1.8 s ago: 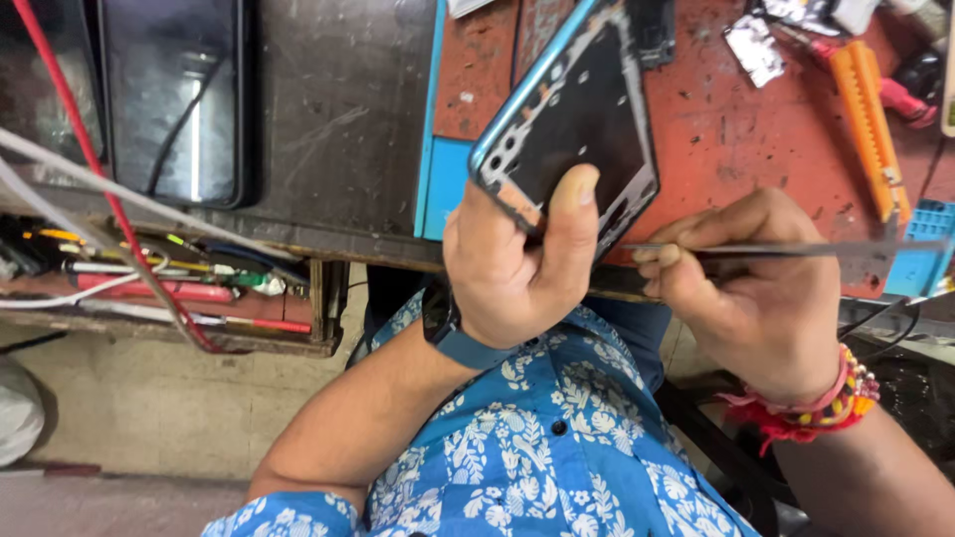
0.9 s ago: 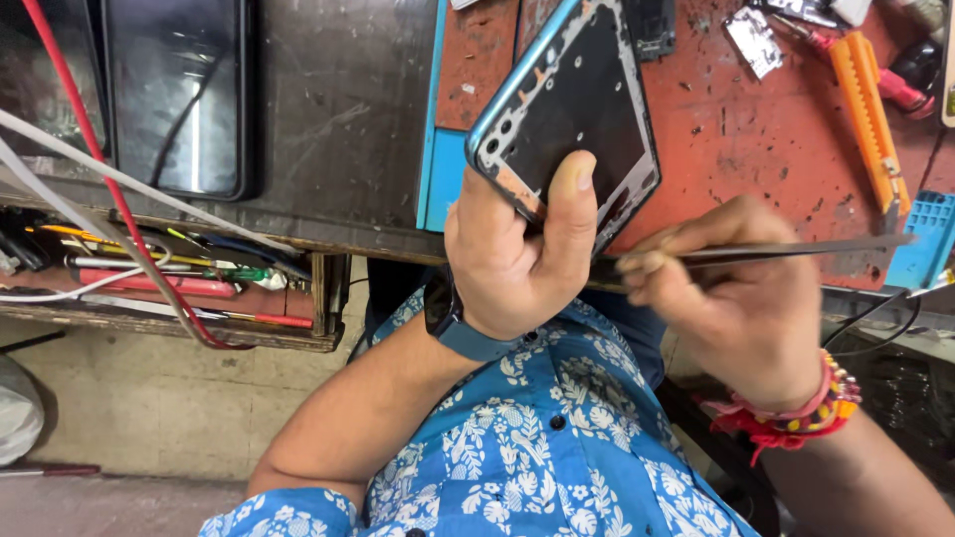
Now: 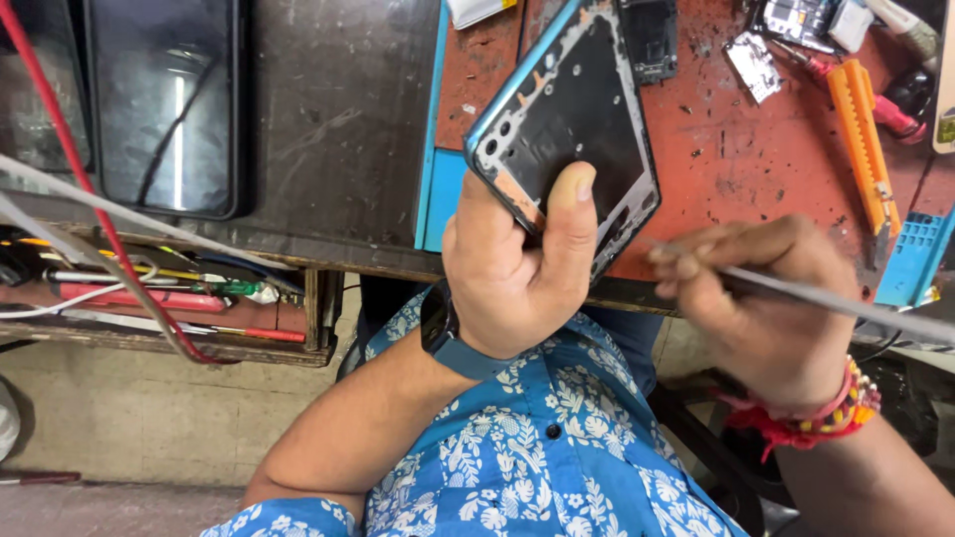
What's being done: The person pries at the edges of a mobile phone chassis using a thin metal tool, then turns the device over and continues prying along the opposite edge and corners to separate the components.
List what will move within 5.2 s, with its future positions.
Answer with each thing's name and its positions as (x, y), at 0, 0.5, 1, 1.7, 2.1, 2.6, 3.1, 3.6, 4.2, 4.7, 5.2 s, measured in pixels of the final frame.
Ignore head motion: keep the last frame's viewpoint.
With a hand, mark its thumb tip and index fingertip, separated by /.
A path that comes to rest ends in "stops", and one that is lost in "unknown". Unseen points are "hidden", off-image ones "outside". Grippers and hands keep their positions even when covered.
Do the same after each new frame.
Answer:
blue-edged phone chassis: (573, 131) (569, 122) (560, 118) (561, 108) (564, 106) (563, 106) (565, 108) (563, 111) (558, 115) (553, 116) (546, 114)
thin metal tweezers: (813, 295) (814, 236) (826, 225) (721, 259) (688, 283) (677, 295) (673, 310) (662, 311) (693, 270) (772, 325) (807, 302)
left hand: (585, 180)/(552, 137) (576, 167)/(552, 141) (571, 160)/(543, 121) (569, 144)/(544, 115) (572, 147)/(546, 118) (570, 156)/(541, 113) (574, 151)/(545, 122) (572, 151)/(543, 122) (571, 155)/(540, 124) (563, 158)/(535, 127) (557, 158)/(532, 133)
right hand: (691, 248)/(724, 254) (717, 228)/(739, 229) (753, 229)/(748, 269) (649, 244)/(658, 224) (650, 265)/(637, 238) (635, 275)/(629, 246) (638, 290)/(616, 263) (642, 293)/(609, 264) (651, 261)/(634, 235) (690, 290)/(735, 297) (601, 365)/(609, 339)

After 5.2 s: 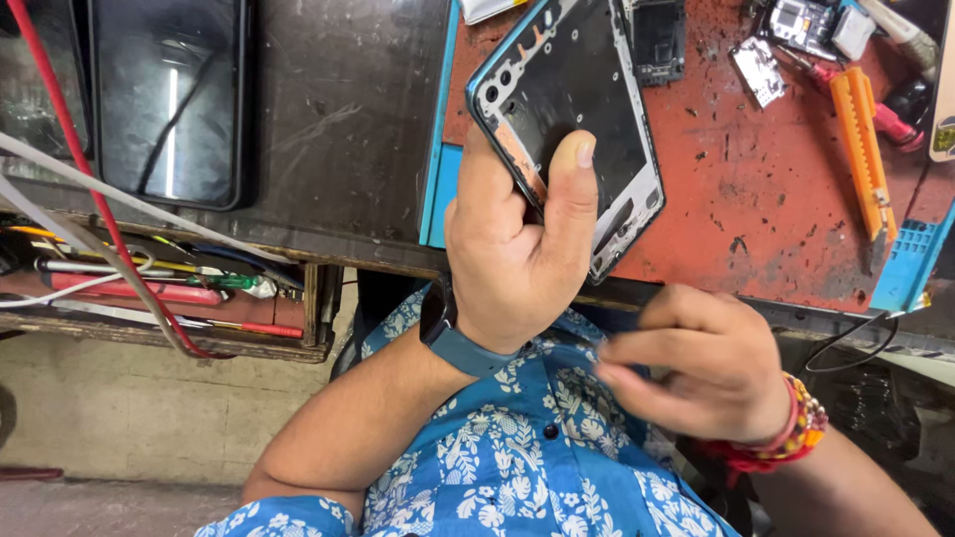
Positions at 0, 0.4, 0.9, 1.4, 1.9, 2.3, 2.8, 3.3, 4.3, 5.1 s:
blue-edged phone chassis: (573, 113) (587, 127) (590, 139) (594, 137) (595, 140) (596, 143) (597, 141) (594, 136) (590, 122) (588, 125)
thin metal tweezers: (809, 307) (840, 287) (793, 265) (780, 260) (782, 262) (775, 260) (766, 230) (733, 258) (668, 313) (762, 334)
left hand: (582, 157)/(557, 132) (596, 177)/(566, 142) (602, 186)/(570, 148) (604, 186)/(571, 148) (605, 190)/(572, 152) (605, 193)/(573, 154) (606, 190)/(572, 151) (605, 184)/(570, 150) (596, 162)/(574, 142) (594, 162)/(571, 133)
right hand: (608, 363)/(617, 338) (843, 280)/(805, 270) (756, 264)/(795, 248) (742, 265)/(766, 256) (742, 263)/(771, 261) (735, 265)/(767, 260) (736, 244)/(758, 227) (676, 287)/(680, 276) (670, 286)/(627, 263) (708, 292)/(730, 291)

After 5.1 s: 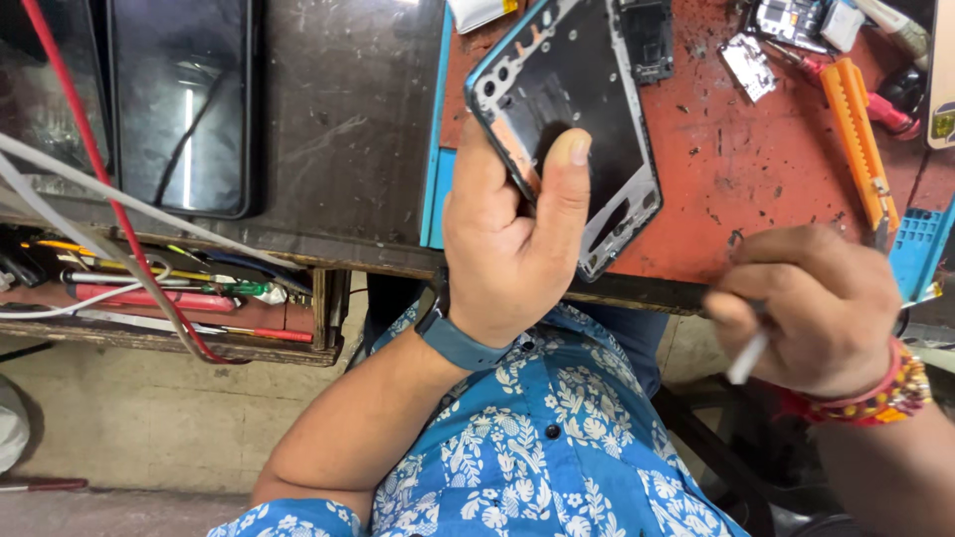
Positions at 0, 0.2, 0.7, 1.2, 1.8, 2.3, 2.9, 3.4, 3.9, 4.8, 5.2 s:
blue-edged phone chassis: (569, 116) (572, 117) (578, 112) (577, 112) (579, 113) (582, 115) (586, 119) (581, 122) (592, 133) (588, 165) (581, 158)
thin metal tweezers: (764, 321) (730, 317) (685, 307) (672, 307) (683, 288) (696, 314) (658, 299) (718, 276) (830, 260) (773, 319) (734, 321)
left hand: (576, 152)/(554, 125) (576, 149)/(561, 121) (585, 150)/(569, 122) (584, 146)/(565, 123) (586, 146)/(563, 124) (589, 149)/(569, 128) (590, 152)/(575, 130) (585, 148)/(570, 126) (585, 151)/(571, 107) (618, 197)/(561, 142) (608, 184)/(552, 130)
right hand: (707, 281)/(730, 279) (655, 276)/(679, 274) (640, 289)/(627, 265) (630, 292)/(617, 270) (669, 293)/(654, 269) (637, 279)/(644, 264) (653, 296)/(626, 270) (686, 256)/(665, 226) (815, 252)/(802, 245) (701, 260)/(749, 278) (684, 257)/(726, 284)

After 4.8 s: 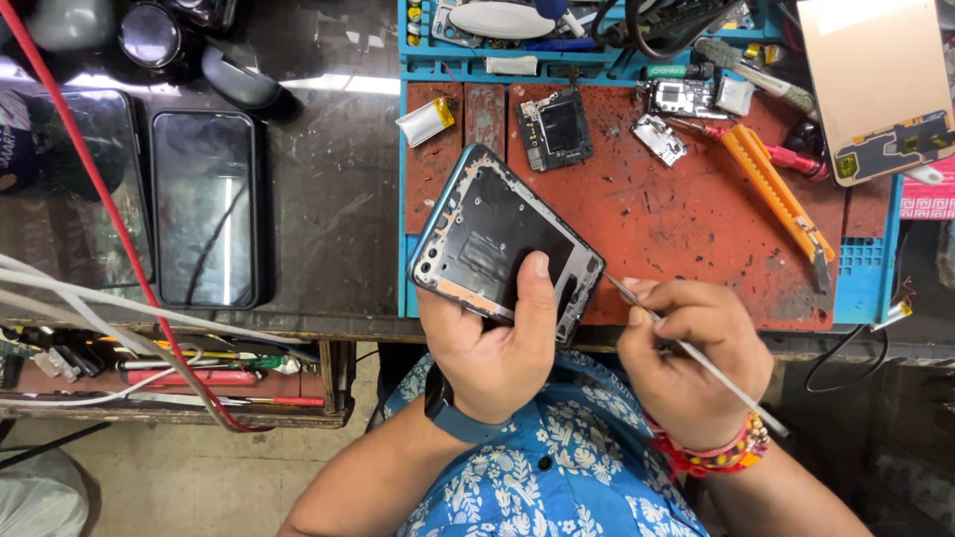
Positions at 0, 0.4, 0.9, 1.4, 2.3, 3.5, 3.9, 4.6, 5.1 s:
blue-edged phone chassis: (507, 246) (503, 240) (507, 249) (523, 274) (614, 276) (635, 276) stops
thin metal tweezers: (697, 355) (663, 360) (809, 359) (680, 293) (933, 335) (829, 378) (847, 384) (838, 398) (834, 409)
left hand: (539, 267)/(482, 231) (529, 257)/(475, 221) (530, 262)/(478, 227) (546, 299)/(517, 260) (637, 316)/(687, 244) (658, 350)/(671, 270) (657, 347)/(667, 262) (661, 357)/(676, 226) (678, 348)/(672, 216)
right hand: (634, 306)/(668, 321) (617, 306)/(650, 328) (728, 313)/(740, 302) (628, 283)/(624, 261) outside/(878, 340) (757, 314)/(783, 326) (773, 321)/(828, 338) (771, 325)/(810, 350) (778, 325)/(805, 351)

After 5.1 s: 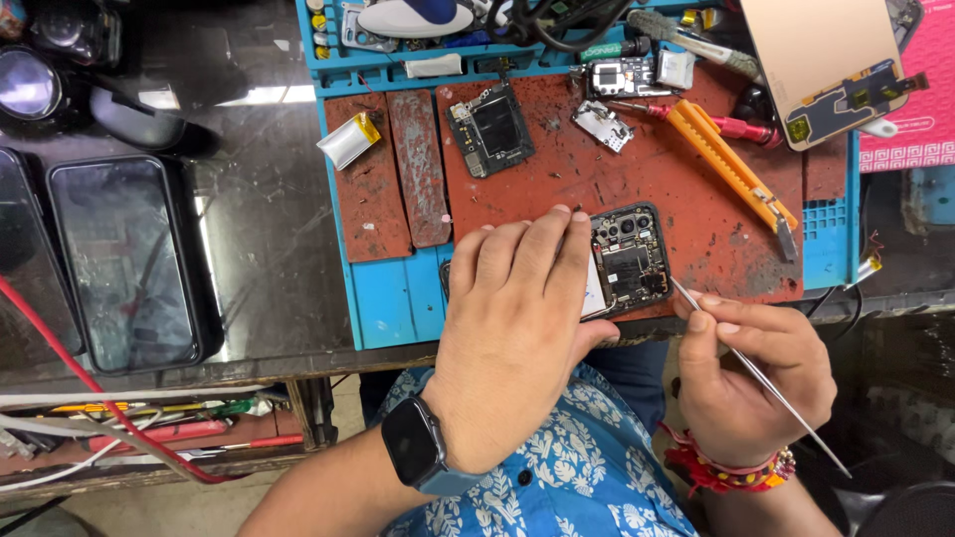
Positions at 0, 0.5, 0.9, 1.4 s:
thin metal tweezers: (761, 377) (732, 351) (732, 337) (721, 331)
right hand: (701, 306)/(727, 327) (683, 284)/(708, 303) (681, 274)/(703, 299) (675, 264)/(696, 283)

